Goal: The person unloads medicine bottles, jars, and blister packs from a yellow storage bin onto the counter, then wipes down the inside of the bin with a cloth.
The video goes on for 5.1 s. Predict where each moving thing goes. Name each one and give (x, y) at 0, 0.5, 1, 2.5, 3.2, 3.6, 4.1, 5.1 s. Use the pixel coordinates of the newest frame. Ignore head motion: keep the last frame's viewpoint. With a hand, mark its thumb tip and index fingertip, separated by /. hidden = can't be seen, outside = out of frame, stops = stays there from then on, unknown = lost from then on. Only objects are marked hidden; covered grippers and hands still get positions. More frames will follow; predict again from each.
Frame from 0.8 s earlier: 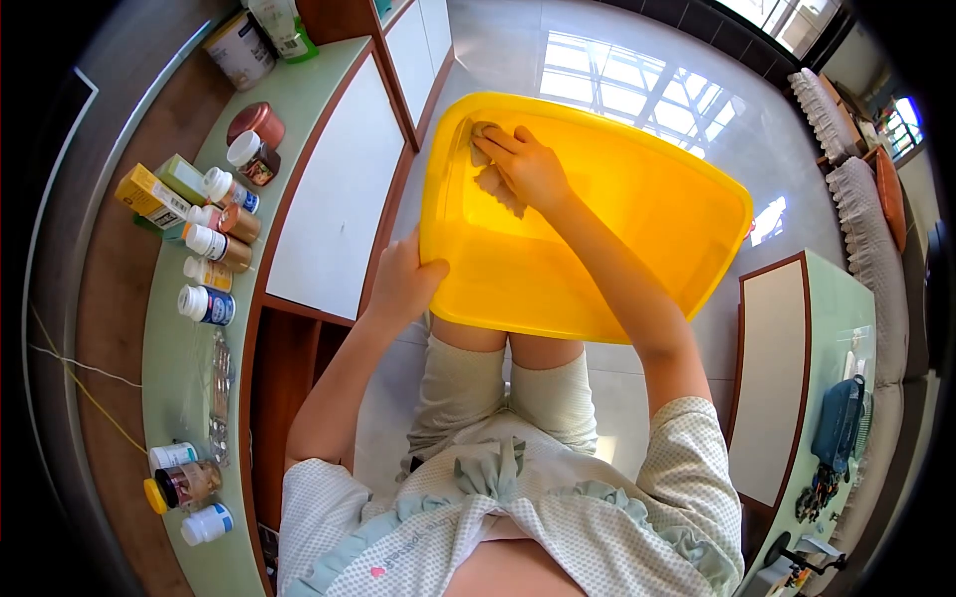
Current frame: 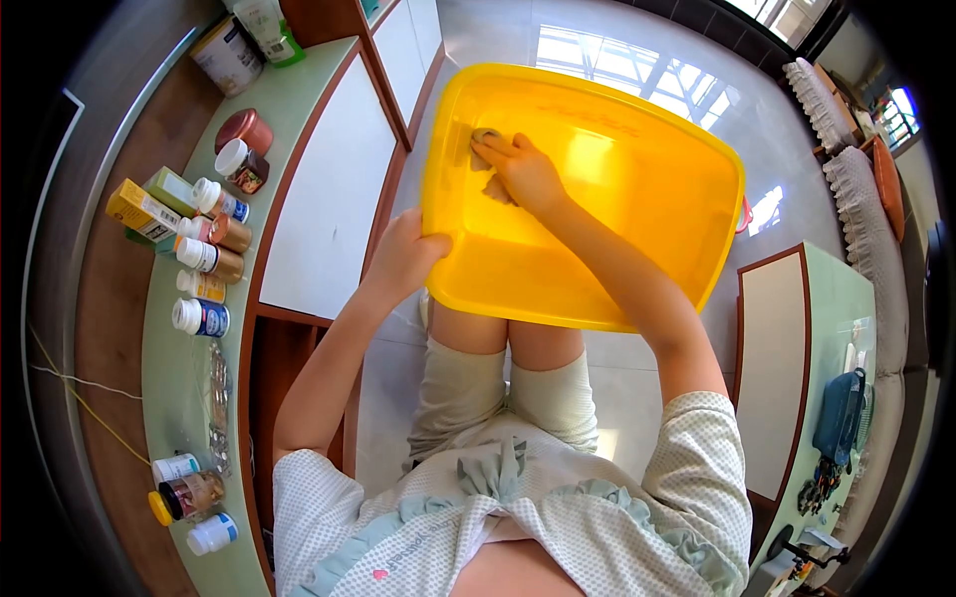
yellow plastic storage bin: (580, 197) (576, 195) (568, 196) (586, 211) (583, 205) (566, 200) (560, 198) (548, 201)
brownish-grey cleaning cloth: (490, 161) (480, 231) (532, 241) (518, 177) (529, 169) (584, 168) (552, 162) (587, 177)
left hand: (441, 238)/(447, 227) (442, 243)/(448, 223) (437, 252)/(443, 221) (466, 256)/(467, 199) (461, 252)/(465, 212) (451, 260)/(458, 225) (446, 260)/(450, 225) (435, 264)/(436, 228)
right hand: (492, 181)/(477, 145) (497, 241)/(476, 234) (545, 255)/(525, 252) (521, 193)/(500, 180) (535, 159)/(518, 136) (580, 155)/(583, 134) (555, 150)/(541, 134) (586, 177)/(576, 173)

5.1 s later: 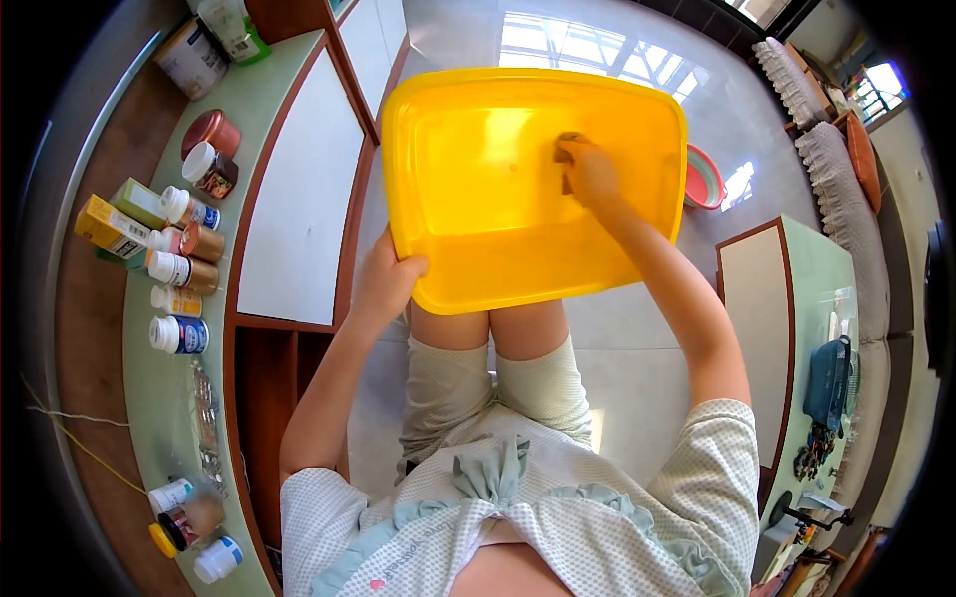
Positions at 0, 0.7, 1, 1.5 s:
brownish-grey cleaning cloth: (566, 160) (564, 195) (461, 208) (558, 207)
right hand: (564, 160)/(554, 157) (542, 192)/(541, 189) (473, 221)/(458, 221) (559, 222)/(552, 222)

